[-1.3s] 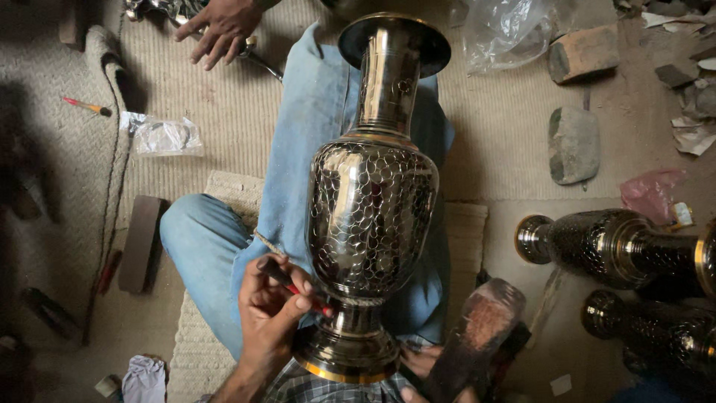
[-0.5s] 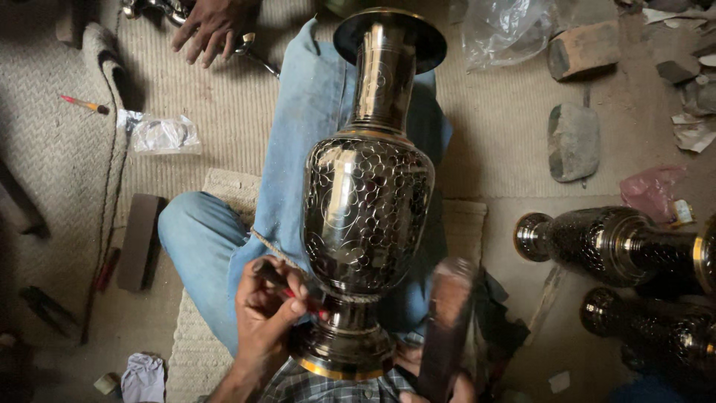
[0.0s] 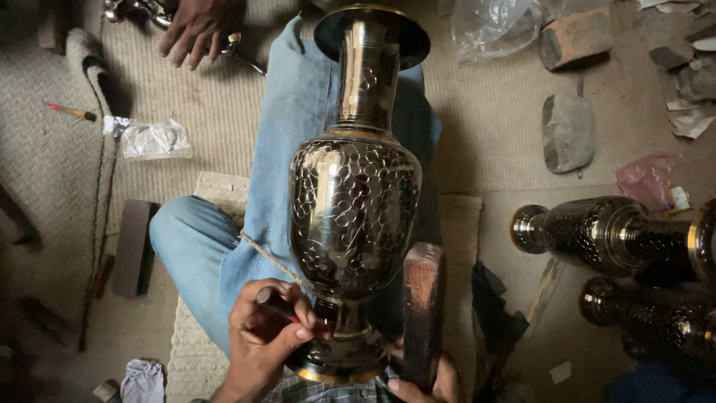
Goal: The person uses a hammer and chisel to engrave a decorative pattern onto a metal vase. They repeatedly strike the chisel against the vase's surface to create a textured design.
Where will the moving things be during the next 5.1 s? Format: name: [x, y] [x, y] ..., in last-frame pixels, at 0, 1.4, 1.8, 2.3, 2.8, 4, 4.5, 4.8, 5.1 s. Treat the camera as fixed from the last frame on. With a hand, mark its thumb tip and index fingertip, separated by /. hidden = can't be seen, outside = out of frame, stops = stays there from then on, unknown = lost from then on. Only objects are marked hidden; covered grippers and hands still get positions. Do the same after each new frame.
red-banded metal chisel: [291, 313] [272, 265] [259, 266] [266, 239] [268, 212] [426, 210] [430, 219] [414, 204] [394, 193]
dark wooden mallet bar: [422, 317] [521, 351] [529, 348] [548, 342] [535, 295] [570, 268] [549, 255] [503, 215] [543, 129]
left hand: [308, 329]/[289, 294] [280, 272]/[276, 242] [267, 271]/[259, 238] [275, 247]/[274, 219] [286, 223]/[255, 180] [398, 223]/[462, 184] [407, 230]/[474, 194] [377, 222]/[437, 169] [372, 214]/[397, 149]
right hand: [393, 380]/[405, 339] [441, 319]/[486, 311] [425, 305]/[464, 284] [426, 305]/[470, 281] [427, 299]/[456, 259] [490, 297]/[522, 280] [514, 285]/[549, 257] [518, 260]/[544, 207] [539, 231]/[552, 157]

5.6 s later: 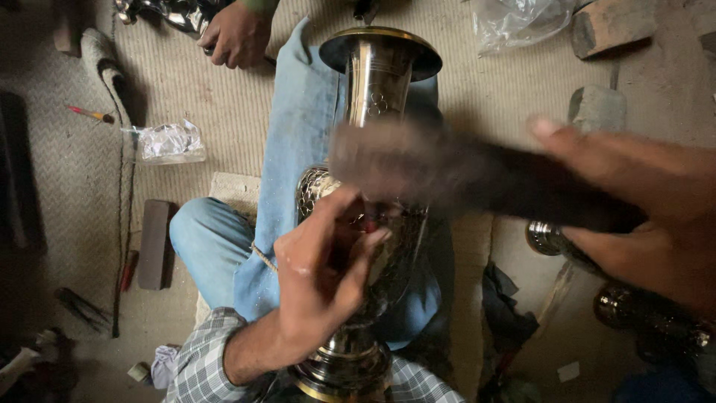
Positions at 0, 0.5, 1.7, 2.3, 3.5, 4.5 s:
red-banded metal chisel: [370, 222] [360, 226] [440, 251] [438, 297] [385, 225] hidden
dark wooden mallet bar: [481, 179] [555, 114] [557, 274] [545, 361] [499, 177] [441, 217]
left hand: [375, 231]/[367, 191] [371, 240]/[348, 201] [409, 260]/[476, 236] [415, 304]/[483, 317] [378, 244]/[384, 190] [359, 261]/[307, 239]
right hand: [544, 231]/[524, 138] [553, 236]/[525, 141] [504, 308]/[535, 284] [484, 320]/[517, 317] [541, 242]/[539, 152] [576, 223]/[447, 197]

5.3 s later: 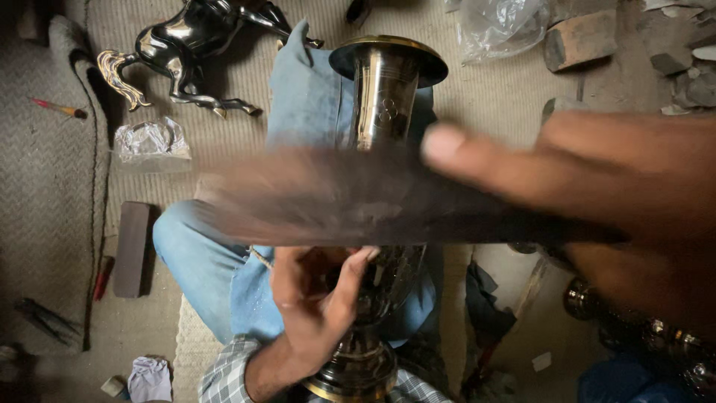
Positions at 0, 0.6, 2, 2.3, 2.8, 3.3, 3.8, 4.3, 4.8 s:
red-banded metal chisel: hidden [423, 245] [366, 246] [347, 241] [366, 235] [387, 227] [424, 248] [438, 295] [436, 285]
dark wooden mallet bar: [403, 199] [529, 256] [456, 205] [432, 198] [422, 205] [501, 174] [567, 222] [610, 364] [607, 314]
left hand: [363, 258]/[333, 229] [406, 257]/[451, 224] [374, 251]/[359, 212] [367, 250]/[330, 221] [367, 248]/[328, 222] [392, 243]/[387, 196] [402, 254]/[447, 227] [414, 306]/[486, 308] [392, 274]/[474, 281]
right hand: [515, 235]/[429, 168] [506, 295]/[551, 246] [564, 258]/[492, 185] [529, 234]/[437, 159] [554, 216]/[437, 177] [546, 230]/[516, 128] [561, 287]/[575, 236] [566, 324]/[593, 330] [521, 314]/[525, 298]

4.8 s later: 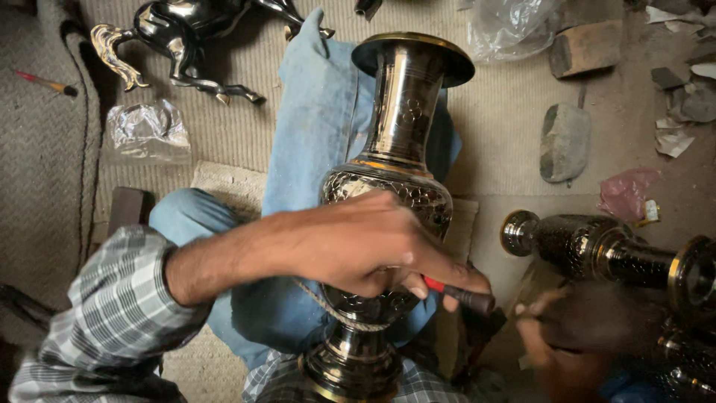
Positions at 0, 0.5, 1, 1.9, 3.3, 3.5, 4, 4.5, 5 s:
red-banded metal chisel: [445, 289] [424, 252] [373, 230] [377, 217] [448, 280] [447, 290] [443, 262] [364, 213] [385, 211]
dark wooden mallet bar: [599, 319] [523, 241] [477, 182] [475, 104] [614, 305] [629, 355] [549, 264] [492, 174] [496, 111]
left hand: [399, 276]/[484, 287] [380, 258]/[443, 223] [384, 243]/[375, 201] [391, 231]/[371, 190] [423, 283]/[489, 279] [411, 278]/[489, 294] [407, 253]/[471, 244] [387, 225]/[357, 186] [392, 224]/[379, 187]
right hand: [515, 316]/[520, 300] [560, 283]/[560, 226] [554, 233]/[515, 149] [564, 190]/[509, 96] [553, 308]/[604, 277] [576, 340]/[587, 316] [563, 293]/[581, 266] [561, 233]/[551, 154] [555, 199]/[542, 83]

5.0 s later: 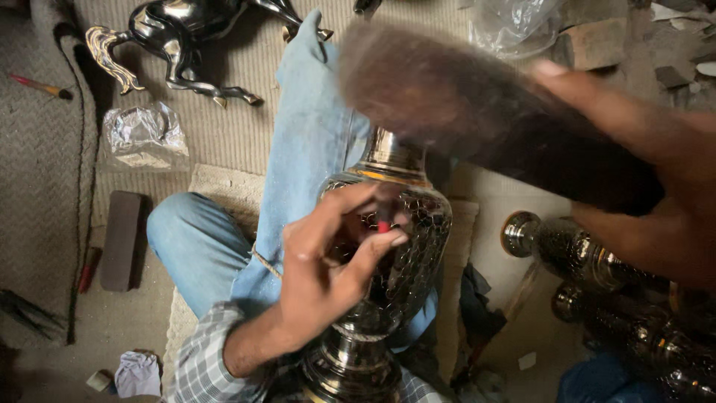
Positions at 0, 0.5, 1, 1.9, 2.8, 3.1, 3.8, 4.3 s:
red-banded metal chisel: [384, 218] [430, 230] [449, 265] [452, 292] [390, 214] [374, 220] [441, 231] [457, 273]
dark wooden mallet bar: [498, 118] [575, 203] [582, 274] [613, 364] [509, 219] [603, 121] [591, 200] [531, 288]
left hand: [391, 232]/[378, 195] [416, 252]/[451, 202] [406, 267]/[480, 255] [419, 289]/[503, 310] [403, 229]/[389, 176] [391, 233]/[366, 191] [415, 244]/[464, 204] [421, 273]/[502, 264]
right hand: [557, 206]/[545, 90] [571, 269]/[575, 202] [545, 309]/[562, 289] [545, 331]/[573, 342] [533, 264]/[558, 210] [556, 213]/[567, 144] [572, 281]/[589, 213] [517, 310]/[562, 289]

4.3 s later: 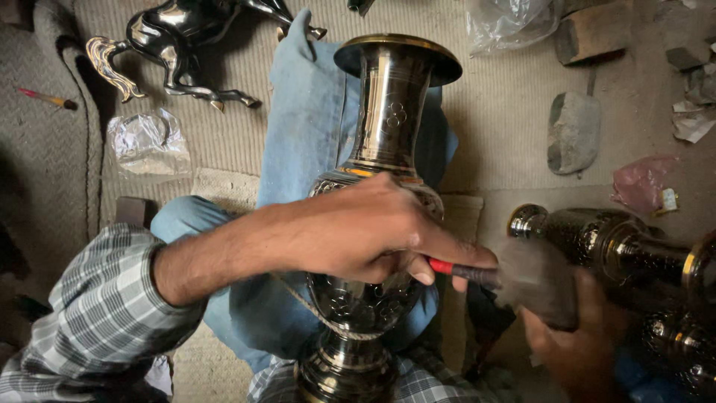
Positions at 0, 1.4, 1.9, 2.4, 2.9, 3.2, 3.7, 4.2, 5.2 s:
red-banded metal chisel: [453, 269] [448, 237] [452, 247] [360, 223] [410, 247] [416, 243] [438, 271] [443, 308] [446, 286]
dark wooden mallet bar: [537, 282] [589, 249] [548, 254] [555, 346] [611, 271] [638, 304] [573, 259] [569, 326] [581, 295]
left hand: [418, 269]/[499, 259] [413, 248]/[479, 214] [423, 247]/[484, 227] [372, 244]/[367, 187] [408, 264]/[431, 207] [410, 263]/[436, 210] [429, 283]/[474, 254] [416, 302]/[492, 319] [411, 286]/[485, 280]
right hand: [524, 306]/[569, 282] [538, 288]/[556, 264] [546, 291]/[569, 255] [436, 302]/[471, 280] [489, 307]/[525, 283] [565, 299]/[588, 302] [538, 301]/[570, 262] [511, 332]/[522, 332] [536, 325]/[571, 306]

